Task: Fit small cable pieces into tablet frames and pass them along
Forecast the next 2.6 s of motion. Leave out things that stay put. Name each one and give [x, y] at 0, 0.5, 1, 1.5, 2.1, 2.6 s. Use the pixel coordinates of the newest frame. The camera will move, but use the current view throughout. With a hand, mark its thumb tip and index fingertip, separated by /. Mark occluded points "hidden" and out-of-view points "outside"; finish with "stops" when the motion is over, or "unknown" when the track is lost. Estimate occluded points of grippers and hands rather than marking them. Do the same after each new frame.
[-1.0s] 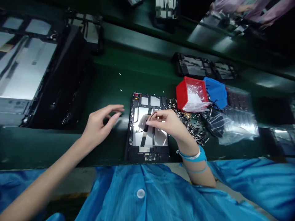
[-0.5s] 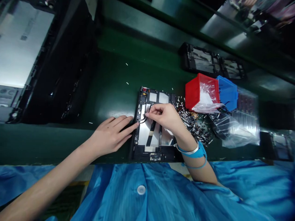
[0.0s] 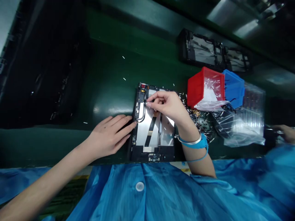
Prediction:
black tablet frame with silver panel: [154, 125] [154, 125] [154, 125] [154, 125] [154, 124] [146, 98]
left hand: [128, 133]/[136, 124] [134, 139]/[141, 123] [137, 140]/[143, 126] [144, 129]/[148, 117] [136, 148]/[132, 130] [135, 153]/[130, 124]
right hand: [146, 104]/[147, 104] [146, 102]/[148, 104] [146, 101]/[148, 103] [154, 101]/[153, 98] [180, 127]/[178, 127] [179, 133]/[170, 121]

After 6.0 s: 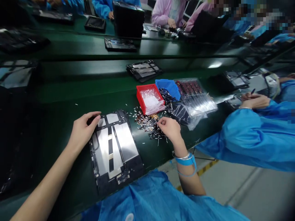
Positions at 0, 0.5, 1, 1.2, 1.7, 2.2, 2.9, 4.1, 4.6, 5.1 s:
thin black cable piece: [157, 122] [155, 123] [142, 126] [135, 125] [131, 123] [127, 121] [118, 122] [98, 140] [98, 140] [98, 136]
left hand: [100, 116]/[101, 113] [100, 119]/[102, 117] [139, 130]/[143, 127] [134, 128]/[137, 130] [126, 122]/[130, 117] [127, 126]/[131, 109] [108, 124]/[111, 111] [84, 172]/[95, 159] [92, 171]/[97, 156] [94, 171]/[100, 156]
right hand: [158, 123]/[159, 126] [155, 123]/[158, 125] [142, 122]/[145, 123] [136, 122]/[136, 123] [149, 104]/[145, 102] [126, 122]/[124, 123] [119, 120]/[117, 124] [98, 142]/[99, 142] [99, 141]/[99, 142] [99, 137]/[99, 138]

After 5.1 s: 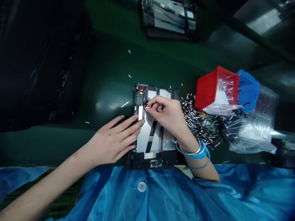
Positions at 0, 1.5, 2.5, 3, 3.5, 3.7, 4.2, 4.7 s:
black tablet frame with silver panel: [154, 127] [159, 46] [162, 27] stops
black tablet frame with silver panel: [170, 15] [170, 15] hidden hidden hidden [136, 129] [148, 133] [148, 133]
thin black cable piece: hidden hidden hidden hidden [249, 142] [237, 133] [190, 151] [181, 131]
left hand: [135, 144]/[141, 129] [186, 47]/[168, 4] unknown
right hand: [147, 109]/[146, 109] [212, 122]/[211, 106] [231, 142]/[218, 133] [231, 125]/[227, 124] [256, 145]/[245, 143] [243, 136]/[236, 136] [202, 141]/[198, 147] [188, 134]/[183, 133]

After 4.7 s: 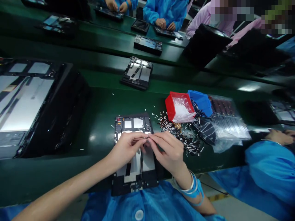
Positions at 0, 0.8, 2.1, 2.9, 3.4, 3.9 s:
thin black cable piece: [147, 138] [139, 136] [125, 136] [120, 139] stops
left hand: [147, 140]/[151, 141] [138, 138]/[144, 144] [105, 142]/[110, 141] [107, 164]/[114, 155] stops
right hand: [151, 139]/[147, 139] [141, 135]/[138, 138] [128, 137]/[127, 139] [121, 139]/[121, 140] stops

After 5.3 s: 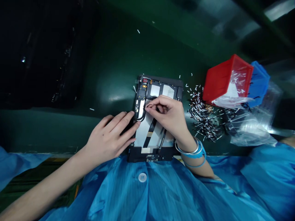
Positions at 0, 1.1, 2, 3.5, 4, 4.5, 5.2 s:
black tablet frame with silver panel: [155, 120] [155, 120] [166, 81] outside stops
thin black cable piece: hidden hidden hidden hidden hidden [248, 123] [238, 117]
left hand: [134, 135]/[139, 122] [137, 135]/[142, 127] [155, 100]/[138, 72] unknown
right hand: [147, 108]/[146, 110] [149, 103]/[146, 106] [200, 110]/[196, 94] [183, 94]/[159, 61] [203, 147]/[194, 136] [254, 126]/[247, 124] [242, 119]/[233, 117]

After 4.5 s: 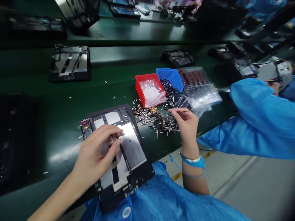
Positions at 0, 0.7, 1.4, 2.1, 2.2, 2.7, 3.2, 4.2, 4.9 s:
thin black cable piece: [169, 110] [160, 110] [140, 127] [132, 116] [133, 117] [132, 114] [130, 111] [82, 156] [90, 151]
left hand: [120, 138]/[126, 135] [137, 125]/[142, 120] [138, 130]/[132, 131] [133, 116]/[132, 121] [133, 117]/[134, 120] [128, 114]/[127, 115] [128, 122]/[135, 112] [77, 165]/[90, 128] [89, 183]/[91, 168]
right hand: [171, 111]/[170, 111] [161, 111]/[160, 111] [141, 131]/[142, 136] [134, 119]/[131, 120] [136, 118]/[131, 119] [152, 96]/[145, 96] [131, 111]/[127, 113] [86, 154]/[82, 161] [89, 152]/[91, 151]

